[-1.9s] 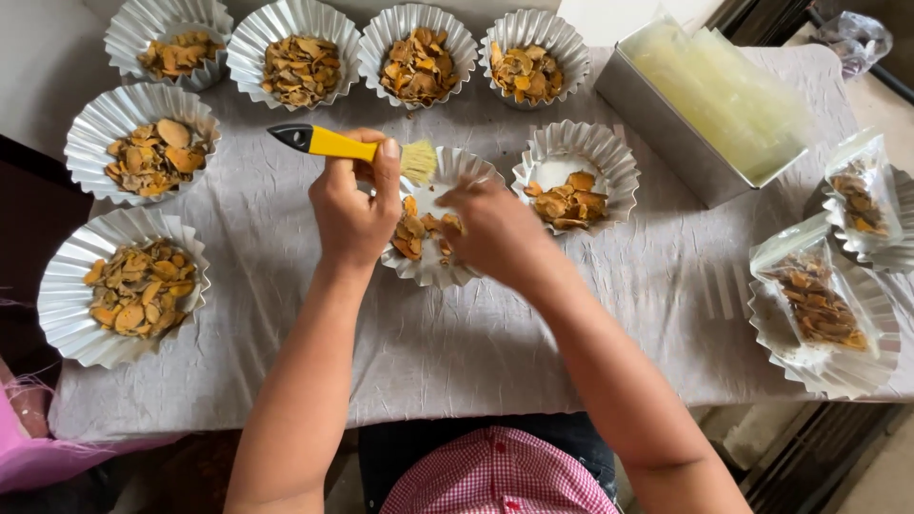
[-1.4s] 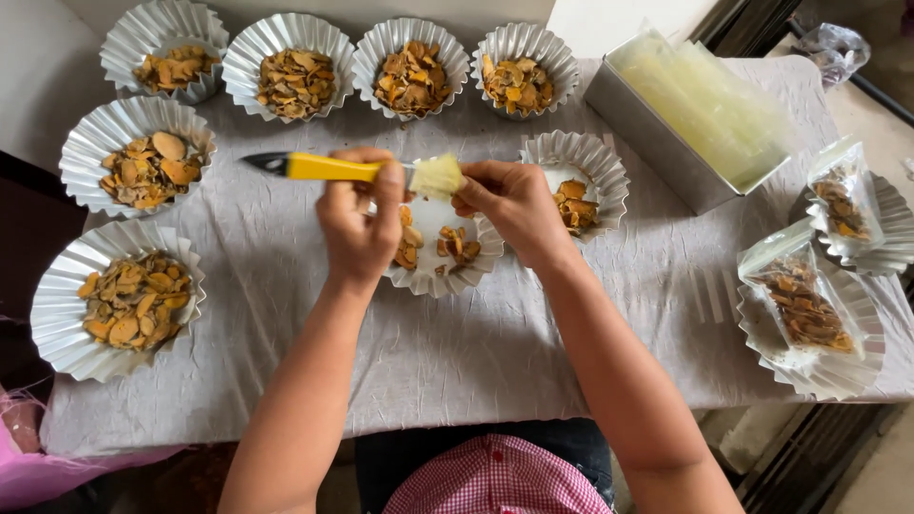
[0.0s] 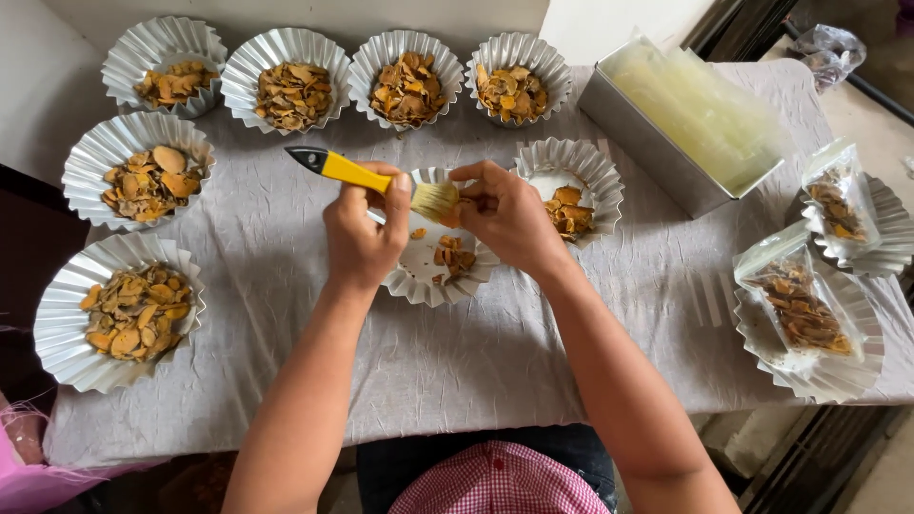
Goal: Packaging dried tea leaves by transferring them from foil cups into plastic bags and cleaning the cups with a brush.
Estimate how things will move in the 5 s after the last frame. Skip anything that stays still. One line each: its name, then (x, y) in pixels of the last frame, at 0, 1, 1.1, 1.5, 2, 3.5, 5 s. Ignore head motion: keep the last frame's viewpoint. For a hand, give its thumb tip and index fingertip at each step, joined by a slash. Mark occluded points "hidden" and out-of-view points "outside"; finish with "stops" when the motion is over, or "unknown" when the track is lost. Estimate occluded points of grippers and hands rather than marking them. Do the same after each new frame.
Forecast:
yellow-handled brush: (371, 178) (344, 170) (343, 169) (349, 170) (360, 175) (357, 167) (351, 164)
left hand: (401, 178)/(396, 176) (376, 167)/(369, 162) (376, 165)/(368, 160) (382, 166)/(374, 163) (397, 175)/(395, 175) (386, 164)/(385, 166) (378, 162)/(374, 165)
right hand: (458, 213)/(450, 178) (449, 269)/(443, 244) (444, 277)/(445, 253) (454, 234)/(449, 230) (457, 194)/(455, 186) (456, 247)/(452, 246) (452, 252)/(452, 242)

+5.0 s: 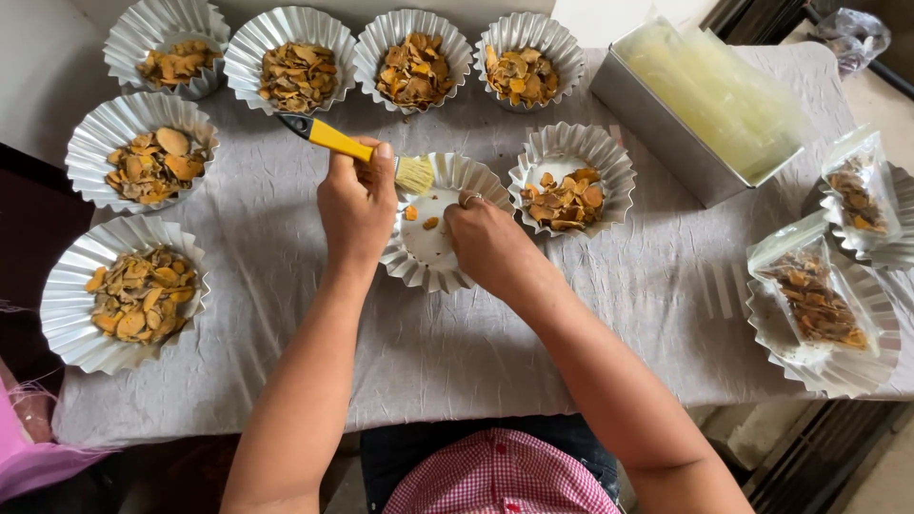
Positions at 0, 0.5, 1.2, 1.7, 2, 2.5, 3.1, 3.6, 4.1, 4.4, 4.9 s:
right hand: (457, 241)/(457, 231) (446, 221)/(443, 210) (454, 253)/(453, 247) (455, 217)/(452, 207) (469, 182)/(468, 174) (544, 177)/(558, 176) (425, 238)/(424, 239) (418, 247)/(422, 242) (466, 163)/(469, 146) (554, 175)/(553, 163) (440, 258)/(454, 260)

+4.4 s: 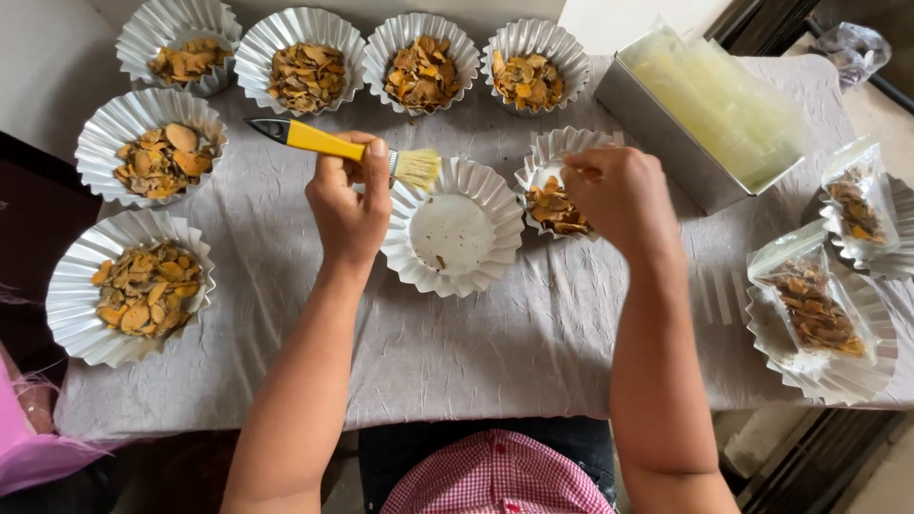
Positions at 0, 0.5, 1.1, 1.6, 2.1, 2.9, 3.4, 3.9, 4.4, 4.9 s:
yellow-handled brush: (344, 147) (349, 147) (358, 153) (294, 165) (311, 38) (337, 59) (337, 59) (337, 59) (336, 33) (488, 177)
wide fluted foil cup: (451, 227) (451, 227) (451, 227) (451, 227) (451, 227) (463, 228) (352, 195) (342, 186) stops
small fluted foil cup: (571, 183) (571, 183) (571, 183) (571, 183) (571, 183) (578, 183) (559, 187) (508, 189) (507, 195) (522, 220)
handful of dried orange slices: hidden hidden hidden (569, 193) (569, 193) (566, 203) (556, 206) (507, 206) (504, 211) (519, 237)
left hand: (378, 144)/(371, 142) (378, 143)/(374, 143) (389, 152)/(390, 153) (319, 144)/(313, 133) (315, 55)/(311, 22) (441, 220)/(442, 200) (355, 261)/(353, 265) (359, 121)/(332, 104) (323, 48)/(323, 26) (505, 186)/(495, 181)
right hand: (558, 179)/(557, 168) (442, 259)/(457, 261) (530, 181)/(539, 168) (539, 207)/(565, 225) (502, 220)/(519, 226) (601, 160)/(607, 152) (616, 165)/(620, 153) (571, 177)/(573, 162) (572, 196)/(560, 167) (546, 207)/(547, 201)

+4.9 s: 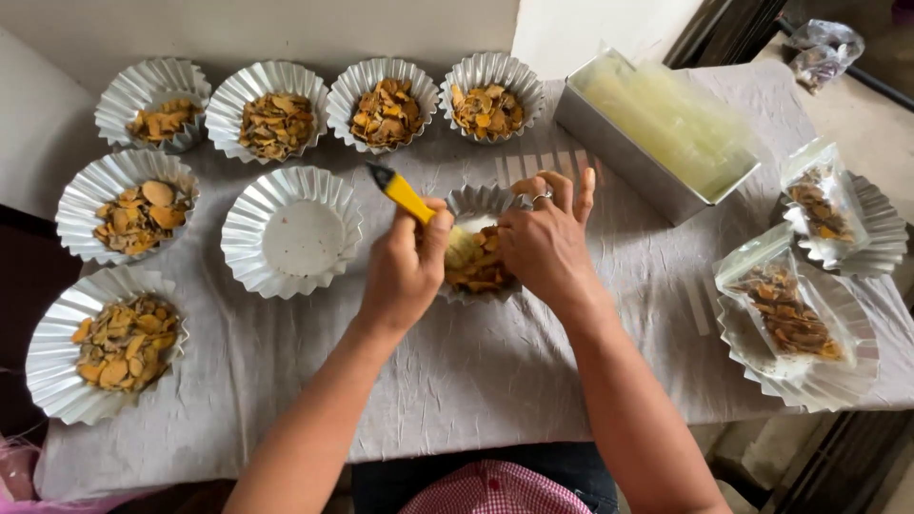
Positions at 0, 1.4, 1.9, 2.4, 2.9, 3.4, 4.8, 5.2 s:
yellow-handled brush: (423, 213) (220, 108) (243, 124) stops
small fluted foil cup: (481, 246) (469, 240) stops
clear plastic zip bag: hidden hidden hidden hidden (682, 123) (686, 126) (528, 283) (555, 209)
handful of dried orange slices: (480, 263) (473, 254) stops
left hand: (446, 219)/(442, 212) (235, 144)/(208, 128) (237, 142)/(227, 111) (268, 93)/(230, 50) (415, 255)/(411, 236) (500, 282)/(492, 245) (517, 328)/(513, 289) (453, 302)/(459, 293)
right hand: (502, 231)/(504, 226) (493, 218)/(495, 207) (646, 148)/(663, 129) (664, 148)/(673, 122) (696, 139)/(696, 131) (766, 143)/(823, 148) (492, 330)/(513, 228) (518, 259)/(533, 174)

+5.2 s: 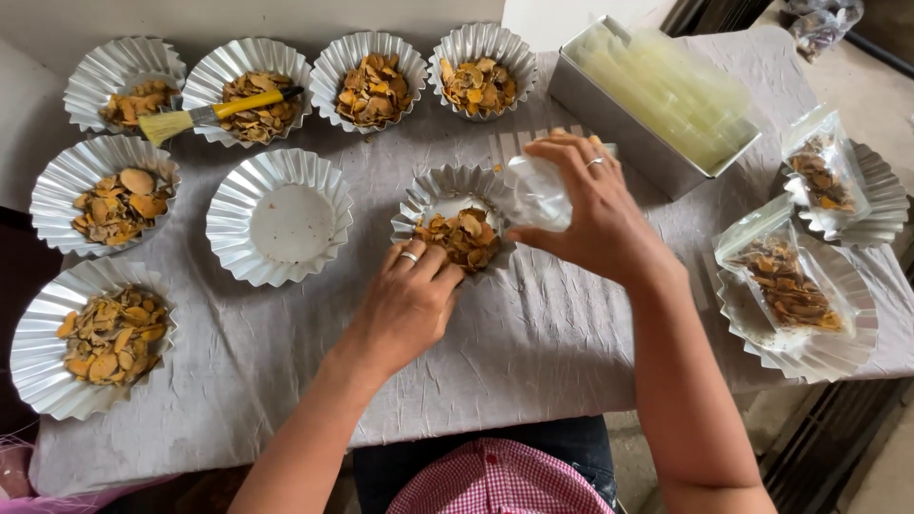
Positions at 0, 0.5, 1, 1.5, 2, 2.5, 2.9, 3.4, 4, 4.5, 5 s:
small fluted foil cup: (456, 223) (456, 263) stops
clear plastic zip bag: (550, 188) (529, 238) (524, 234) (527, 225) (521, 225) (522, 225) (520, 225) (517, 224) (504, 228) (502, 232) (528, 206)
handful of dried orange slices: (460, 237) (464, 272) (470, 269) (445, 235) (435, 218) (442, 226) (441, 227) (436, 230) (450, 229) (481, 239) (519, 210)
left hand: (448, 287)/(454, 278) (469, 302)/(452, 258) (477, 288)/(456, 253) (472, 251)/(451, 226) (462, 214)/(430, 202) (457, 222)/(452, 209) (449, 227)/(450, 216) (446, 228)/(445, 220) (461, 200)/(457, 179) (473, 251)/(467, 228) (460, 231)/(464, 224)
right hand: (513, 241)/(527, 153) (508, 298)/(502, 209) (496, 297)/(496, 206) (496, 298)/(502, 182) (478, 296)/(491, 179) (475, 288)/(492, 174) (476, 287)/(491, 171) (473, 286)/(486, 176) (467, 304)/(486, 175) (472, 306)/(489, 178) (492, 270)/(526, 140)

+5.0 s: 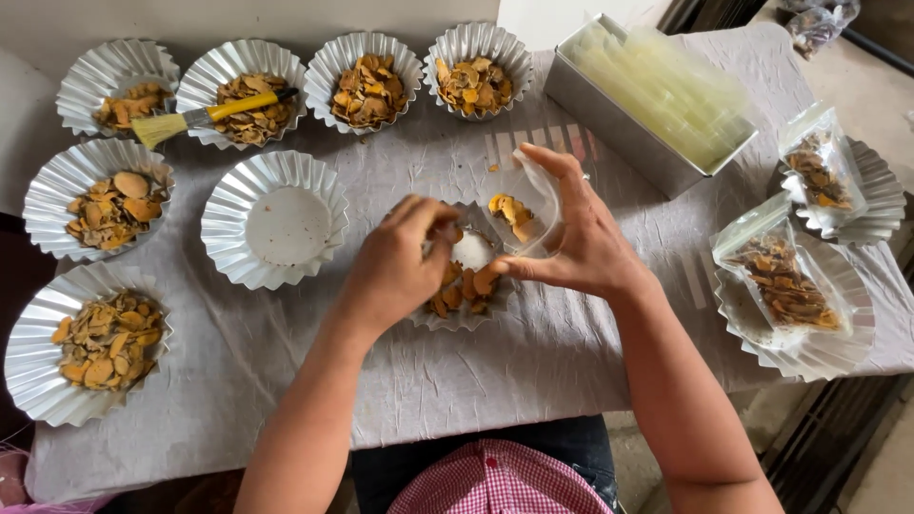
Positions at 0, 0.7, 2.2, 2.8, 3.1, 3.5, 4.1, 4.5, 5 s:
clear plastic zip bag: (523, 208) (519, 218) (522, 210) (510, 218) (503, 226) (505, 218) (505, 225) stops
handful of dried orange slices: (511, 214) (507, 223) (516, 218) (509, 229) (500, 236) (503, 229) (501, 237) (500, 238) (513, 245)
left hand: (455, 234)/(459, 227) (443, 293)/(450, 267) (456, 257)/(460, 246) (449, 266)/(457, 250) (479, 217)/(471, 185) (426, 298)/(429, 266) (423, 300)/(437, 279) (427, 301)/(439, 276) (490, 228)/(481, 206)
right hand: (488, 273)/(520, 142) (491, 281)/(514, 163) (487, 271)/(521, 147) (484, 283)/(507, 166) (475, 291)/(496, 172) (476, 288)/(502, 169) (471, 294)/(491, 172) stops

